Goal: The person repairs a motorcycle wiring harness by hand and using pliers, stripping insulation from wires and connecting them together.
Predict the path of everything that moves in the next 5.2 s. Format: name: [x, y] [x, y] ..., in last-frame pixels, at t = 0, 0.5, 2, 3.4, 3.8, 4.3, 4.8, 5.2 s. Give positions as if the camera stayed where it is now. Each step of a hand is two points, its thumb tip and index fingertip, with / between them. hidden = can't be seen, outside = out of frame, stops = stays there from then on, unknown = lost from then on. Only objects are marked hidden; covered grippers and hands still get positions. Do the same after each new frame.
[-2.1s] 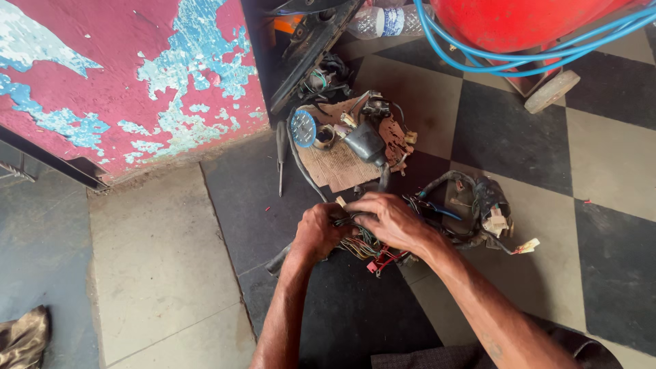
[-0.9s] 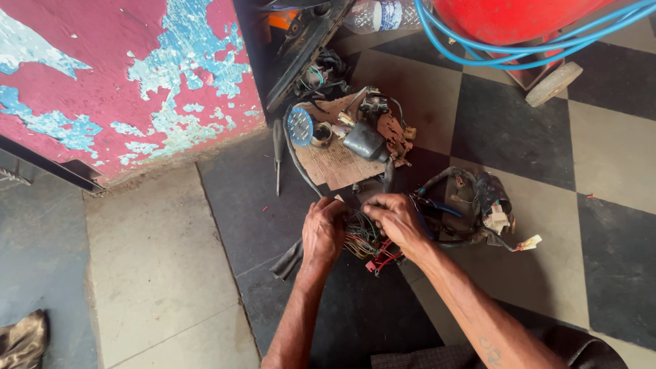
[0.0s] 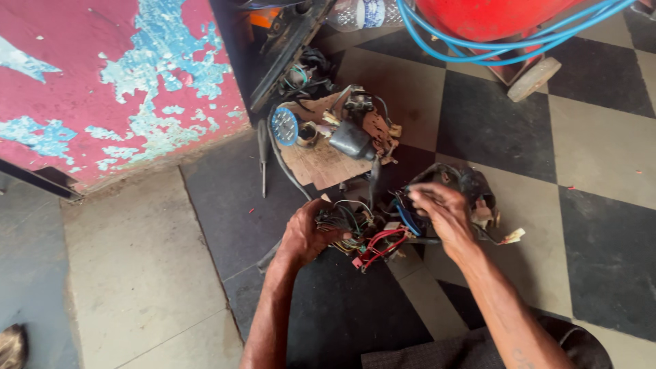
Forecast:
motorcycle wiring harness: [375, 228] [370, 211] [394, 200] [390, 211] [384, 208] [380, 210] [391, 207] [389, 207]
blue-handled wire stripper pliers: [406, 213] [424, 198] [522, 154] [481, 191] [469, 191] [473, 183] [481, 181] [496, 178]
left hand: [348, 236]/[331, 208] [334, 199]/[312, 189] [396, 183]/[402, 193] [395, 181]/[395, 192] [397, 209]/[381, 210] [374, 202]/[369, 196] [373, 149]/[358, 140] [380, 165]/[371, 167]
right hand: [414, 195]/[414, 190] [390, 219]/[402, 200] [473, 170]/[460, 175] [417, 210]/[410, 178] [417, 204]/[402, 181] [421, 192]/[402, 182] [419, 196]/[403, 175] [426, 192]/[406, 179]

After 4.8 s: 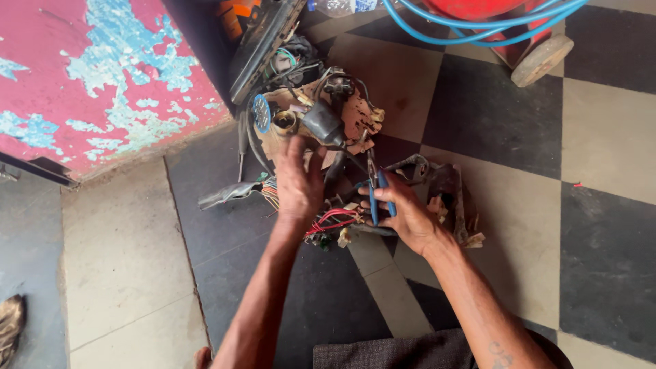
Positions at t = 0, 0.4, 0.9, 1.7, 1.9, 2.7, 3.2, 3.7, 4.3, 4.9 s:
motorcycle wiring harness: [340, 205] [339, 205] [341, 203] [333, 201] [332, 205] [302, 214] [304, 211] [306, 211] [305, 216] [309, 217]
blue-handled wire stripper pliers: [376, 187] [375, 186] [369, 186] [370, 192] [367, 193] [331, 213] [323, 209] [318, 218] [314, 222] [311, 228]
left hand: [323, 145]/[309, 135] [329, 161]/[324, 163] [338, 200]/[327, 194] [317, 208]/[318, 190] [320, 222]/[323, 191] [285, 223]/[290, 221] [299, 237]/[305, 223] [300, 233]/[302, 218] [297, 231]/[295, 219] [288, 230]/[296, 222]
right hand: [377, 194]/[371, 170] [383, 191]/[370, 175] [373, 192]/[362, 181] [367, 204]/[360, 184] [359, 204]/[355, 189] [324, 222]/[329, 196] [324, 208]/[323, 203] [315, 219]/[314, 206] [308, 231]/[312, 207] [302, 240]/[307, 214]

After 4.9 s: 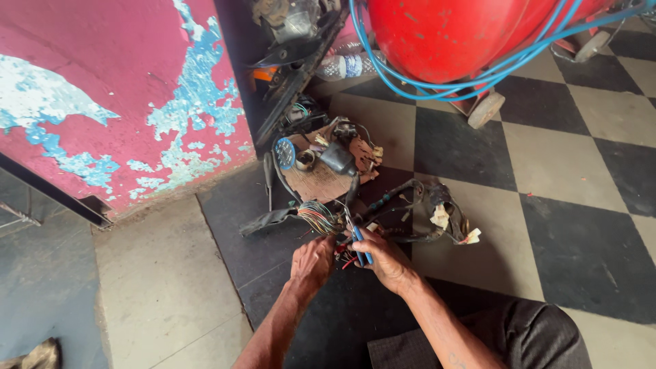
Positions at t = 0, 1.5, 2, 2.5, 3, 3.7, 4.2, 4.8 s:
motorcycle wiring harness: [344, 234] [343, 234] [343, 235] [351, 231] [350, 231] [355, 228] [355, 231] [354, 203]
blue-handled wire stripper pliers: [357, 238] [355, 236] [356, 240] [365, 244] [364, 246] [348, 270] [310, 278] [310, 278]
left hand: [328, 247]/[332, 240] [335, 246]/[334, 242] [342, 248]/[338, 230] [333, 243]/[342, 228] [335, 247]/[341, 229] [327, 240]/[343, 223] [331, 238]/[328, 229] [343, 211]/[334, 197]
right hand: [357, 245]/[347, 230] [357, 239]/[347, 227] [361, 240]/[349, 233] [378, 245]/[361, 239] [376, 251]/[361, 238] [347, 292]/[366, 242] [388, 234]/[400, 213] [393, 206]/[377, 191]

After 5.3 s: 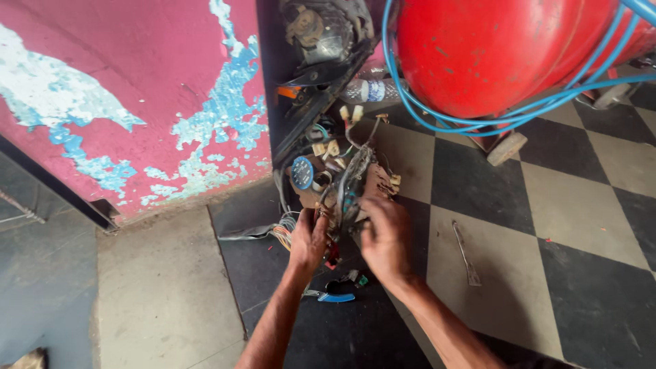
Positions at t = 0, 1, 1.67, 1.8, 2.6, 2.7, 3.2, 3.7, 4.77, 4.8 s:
motorcycle wiring harness: [342, 205] [348, 229] [348, 235] [349, 236] [347, 239] [348, 241] [351, 242] stops
left hand: [323, 216]/[322, 217] [333, 223]/[334, 220] [326, 232]/[326, 230] [327, 231]/[325, 228] [336, 241]/[323, 233] [337, 245]/[319, 236] [340, 252]/[323, 232] [341, 259]/[335, 239] [346, 258]/[351, 245] [345, 258]/[350, 245]
right hand: [367, 227]/[362, 203] [355, 240]/[353, 242] [361, 246]/[359, 245] [362, 248]/[360, 247] [351, 282]/[353, 286] [339, 308]/[348, 296] [339, 329]/[340, 311] [410, 256]/[418, 244] [414, 256]/[432, 241] [412, 257]/[430, 245]

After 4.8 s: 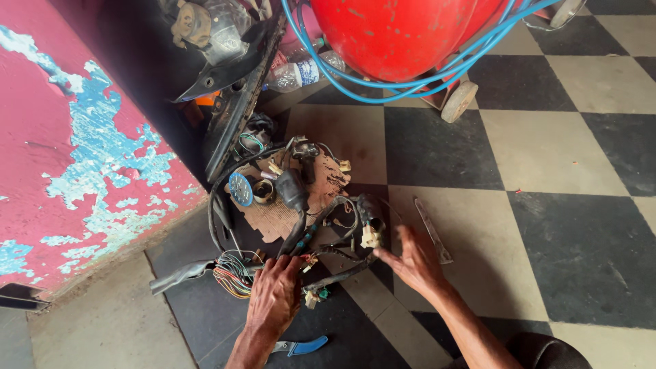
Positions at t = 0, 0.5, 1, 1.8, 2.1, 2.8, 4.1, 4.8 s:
left hand: [296, 275]/[300, 259] [298, 274]/[298, 258] [298, 271]/[296, 257] [296, 274]/[295, 257] [296, 276]/[296, 261] [306, 289]/[306, 272] [366, 224]/[364, 222] [361, 236]/[360, 226]
right hand: [377, 251]/[395, 231] [378, 251]/[385, 246] [407, 225]/[407, 223] [394, 212]/[384, 204] [389, 216]/[378, 207] [384, 222]/[372, 215] [387, 207]/[381, 217] [387, 205]/[380, 217]

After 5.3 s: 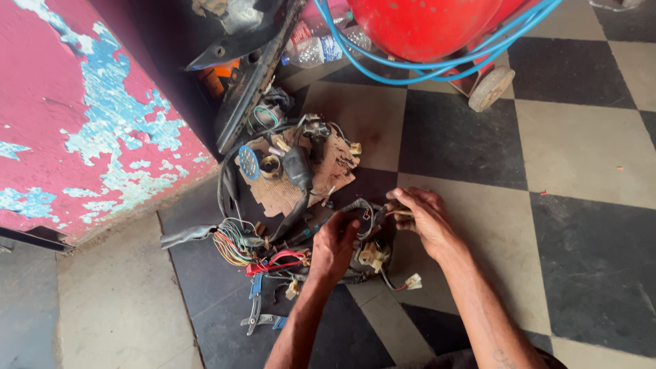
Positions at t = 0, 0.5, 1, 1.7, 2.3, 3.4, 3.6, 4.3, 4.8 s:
left hand: [357, 221]/[354, 218] [375, 252]/[363, 236] [370, 216]/[366, 209] [387, 211]/[382, 198] [373, 209]/[373, 196] [355, 206]/[358, 199] [356, 204]/[359, 196] [390, 221]/[375, 220] [383, 222]/[378, 214]
right hand: [397, 192]/[392, 200] [384, 219]/[377, 207] [378, 224]/[380, 202] [389, 212]/[382, 197] [383, 209]/[378, 194] [385, 201]/[386, 188] [387, 201]/[386, 190] [389, 198]/[386, 190] [395, 195]/[391, 188]

